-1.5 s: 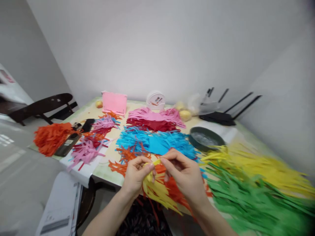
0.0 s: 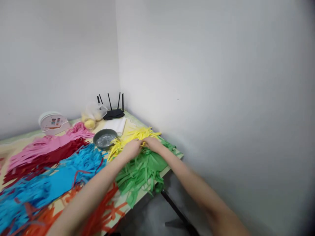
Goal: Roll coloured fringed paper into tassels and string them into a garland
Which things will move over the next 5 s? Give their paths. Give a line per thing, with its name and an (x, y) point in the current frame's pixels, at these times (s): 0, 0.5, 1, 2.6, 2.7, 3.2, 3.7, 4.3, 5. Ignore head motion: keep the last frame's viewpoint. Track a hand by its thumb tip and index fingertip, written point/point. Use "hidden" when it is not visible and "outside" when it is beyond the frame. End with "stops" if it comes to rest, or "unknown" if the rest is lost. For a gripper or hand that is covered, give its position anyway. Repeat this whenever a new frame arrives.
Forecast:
yellow fringed paper tassel: hidden (133, 139) (133, 139) (87, 123) (68, 124) outside outside outside outside
left hand: (142, 148)/(142, 146) (136, 148)/(133, 147) (138, 144)/(136, 142) (63, 119)/(60, 116) (36, 131)/(34, 128) outside outside (6, 221)/(16, 197) outside
right hand: (142, 145)/(142, 142) (143, 145)/(142, 142) (141, 144)/(141, 141) (135, 142)/(136, 139) (133, 142)/(135, 141) (31, 229)/outside (30, 234)/outside (6, 218)/outside (47, 212)/outside

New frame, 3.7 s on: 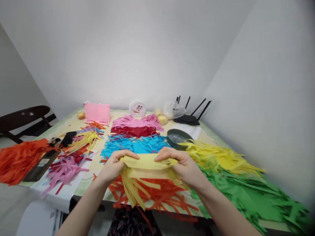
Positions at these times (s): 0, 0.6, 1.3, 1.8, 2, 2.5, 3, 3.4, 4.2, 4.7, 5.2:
yellow fringed paper tassel: (147, 164) (156, 145) (170, 157) (169, 160) (171, 160) (159, 164) (157, 165) (157, 164) (155, 165) stops
left hand: (125, 165)/(136, 161) (146, 147)/(151, 137) (163, 158)/(154, 161) (167, 160)/(157, 161) (163, 161)/(155, 163) (150, 160)/(141, 162) (148, 160)/(144, 164) (141, 164)/(143, 167) (144, 162)/(143, 164) (145, 165)/(147, 164) (144, 164)/(143, 166)
right hand: (164, 161)/(155, 162) (178, 144)/(154, 143) (204, 156)/(182, 166) (197, 158)/(177, 162) (180, 167)/(166, 146) (170, 162)/(175, 167) (166, 164)/(171, 169) (176, 169)/(170, 171) (169, 164)/(164, 165) (165, 164)/(162, 164) (165, 167)/(161, 167)

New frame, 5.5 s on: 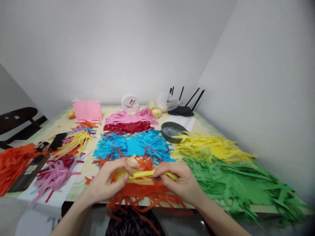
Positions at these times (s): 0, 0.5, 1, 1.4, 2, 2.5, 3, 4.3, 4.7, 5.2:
yellow fringed paper tassel: (143, 174) (143, 172) (146, 174) (145, 177) (146, 173) (143, 160) (114, 149) (139, 178) (135, 180) (138, 183)
left hand: (134, 177)/(138, 177) (142, 176)/(144, 167) (139, 178)/(138, 177) (137, 180)/(131, 187) (133, 172)/(144, 171) (137, 160)/(142, 160) (101, 132)/(101, 133) (137, 158)/(138, 160) (132, 160)/(133, 163) (138, 165)/(139, 168)
right hand: (160, 174)/(153, 179) (155, 172)/(148, 172) (153, 177)/(153, 177) (153, 177)/(156, 183) (148, 173)/(141, 167) (141, 162)/(137, 162) (162, 124)/(161, 125) (141, 159)/(140, 157) (140, 159)/(139, 159) (142, 161)/(142, 167)

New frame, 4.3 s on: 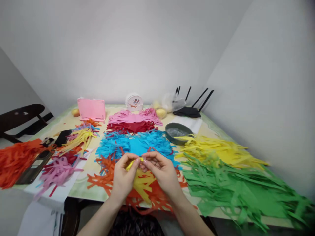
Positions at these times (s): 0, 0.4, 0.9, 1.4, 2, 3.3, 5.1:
yellow fringed paper tassel: (141, 180) (135, 181) (138, 184) (141, 204) (137, 200) (137, 208) (59, 167)
left hand: (140, 159)/(140, 162) (134, 161)/(134, 164) (139, 167)/(141, 170) (139, 186)/(141, 191) (139, 184)/(142, 187) (143, 190)/(141, 186) (117, 178)/(121, 174)
right hand: (143, 161)/(142, 158) (142, 161)/(141, 161) (144, 163)/(143, 169) (142, 182)/(142, 187) (144, 184)/(142, 185) (144, 184)/(143, 189) unknown

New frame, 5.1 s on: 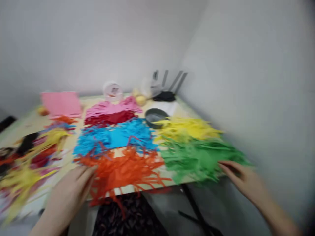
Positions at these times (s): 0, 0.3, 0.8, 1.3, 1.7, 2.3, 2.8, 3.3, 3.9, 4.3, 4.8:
green fringed paper sheet: hidden (216, 154) (224, 154) (232, 156) (232, 156) (237, 152) (242, 144) (158, 117) (112, 160) (112, 169) (116, 177)
left hand: (95, 178)/(99, 172) (226, 179)/(224, 180) (227, 171)/(219, 160) (225, 162)/(219, 160) (225, 162)/(219, 159) (224, 153)/(223, 153) (211, 127)/(214, 127) (138, 121)/(136, 122) (96, 166)/(105, 161) (94, 172)/(109, 167) (112, 176)/(112, 178)

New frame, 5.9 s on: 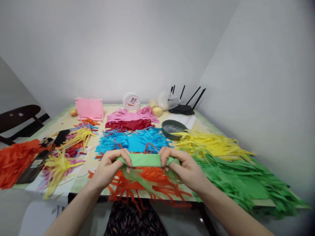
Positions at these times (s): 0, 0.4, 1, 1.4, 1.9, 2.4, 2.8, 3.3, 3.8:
green fringed paper sheet: (146, 161) (147, 159) (148, 160) (147, 163) (147, 163) (147, 169) (149, 168) (150, 160) (125, 144)
left hand: (128, 160)/(130, 168) (134, 159)/(136, 153) (134, 159)/(136, 163) (136, 162)/(134, 166) (136, 163)/(140, 164) (139, 170)/(145, 167) (135, 167)/(146, 165) (139, 148)/(145, 146) (117, 131)/(120, 131)
right hand: (166, 164)/(165, 168) (159, 159)/(156, 154) (162, 163)/(158, 164) (158, 162)/(156, 163) (158, 162)/(153, 162) (160, 174)/(150, 179) (146, 166)/(143, 170) (142, 147)/(139, 150) (165, 120)/(165, 119)

